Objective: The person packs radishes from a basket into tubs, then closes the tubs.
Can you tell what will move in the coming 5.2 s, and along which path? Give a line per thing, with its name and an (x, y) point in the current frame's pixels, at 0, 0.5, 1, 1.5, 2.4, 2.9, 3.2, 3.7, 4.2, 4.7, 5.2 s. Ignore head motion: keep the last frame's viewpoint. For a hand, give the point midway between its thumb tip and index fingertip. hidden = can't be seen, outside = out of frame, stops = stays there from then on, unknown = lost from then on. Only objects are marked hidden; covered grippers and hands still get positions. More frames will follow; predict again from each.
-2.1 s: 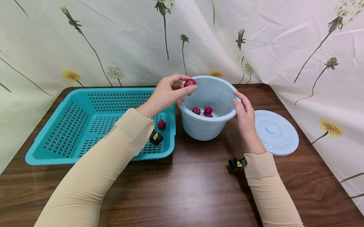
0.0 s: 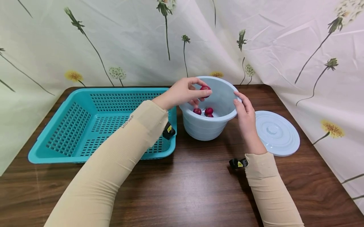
left hand: (202, 90) (200, 92) (200, 91) (196, 92) (173, 104) (167, 106) (166, 109) (163, 112) (160, 115) (158, 116) (158, 125)

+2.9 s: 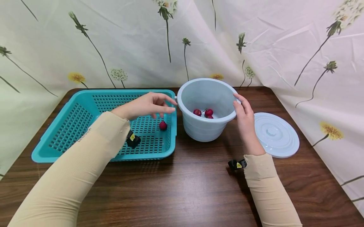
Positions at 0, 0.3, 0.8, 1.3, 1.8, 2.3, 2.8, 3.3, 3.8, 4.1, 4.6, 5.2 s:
red radish: (163, 126) (163, 126) (163, 126) (163, 126) (163, 126) (163, 126) (163, 125) (164, 122) (164, 119) (166, 119) (171, 115) (180, 106)
left hand: (168, 107) (167, 110) (164, 113) (161, 116) (159, 118) (158, 126) (159, 127) (159, 125) (160, 122) (162, 123) (167, 118) (176, 109)

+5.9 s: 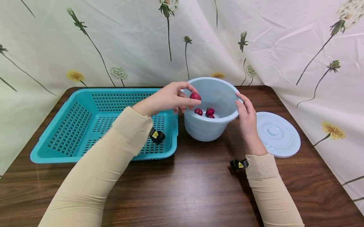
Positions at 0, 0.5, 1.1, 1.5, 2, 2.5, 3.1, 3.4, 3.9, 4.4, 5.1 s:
light blue tub lid: (274, 133) (274, 133) (274, 133) (274, 133) (274, 133) (273, 134) (268, 132) (268, 132) (274, 124) (277, 114) (270, 101)
left hand: (191, 99) (194, 99) (222, 118) (242, 126) (243, 119) (240, 125) (240, 124) (244, 126) (252, 125) (260, 122) (241, 109)
right hand: (229, 97) (229, 96) (252, 89) (264, 92) (282, 101) (285, 116) (282, 113) (284, 112) (295, 107) (304, 101) (300, 89)

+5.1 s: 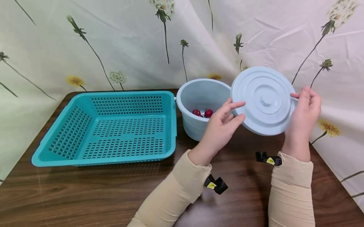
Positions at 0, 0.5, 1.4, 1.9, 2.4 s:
light blue tub lid: (264, 101) (247, 96) (212, 94) (205, 94) (205, 96)
left hand: (237, 110) (215, 103) (177, 94) stops
right hand: (295, 89) (272, 86) (241, 90) (236, 92) (234, 92)

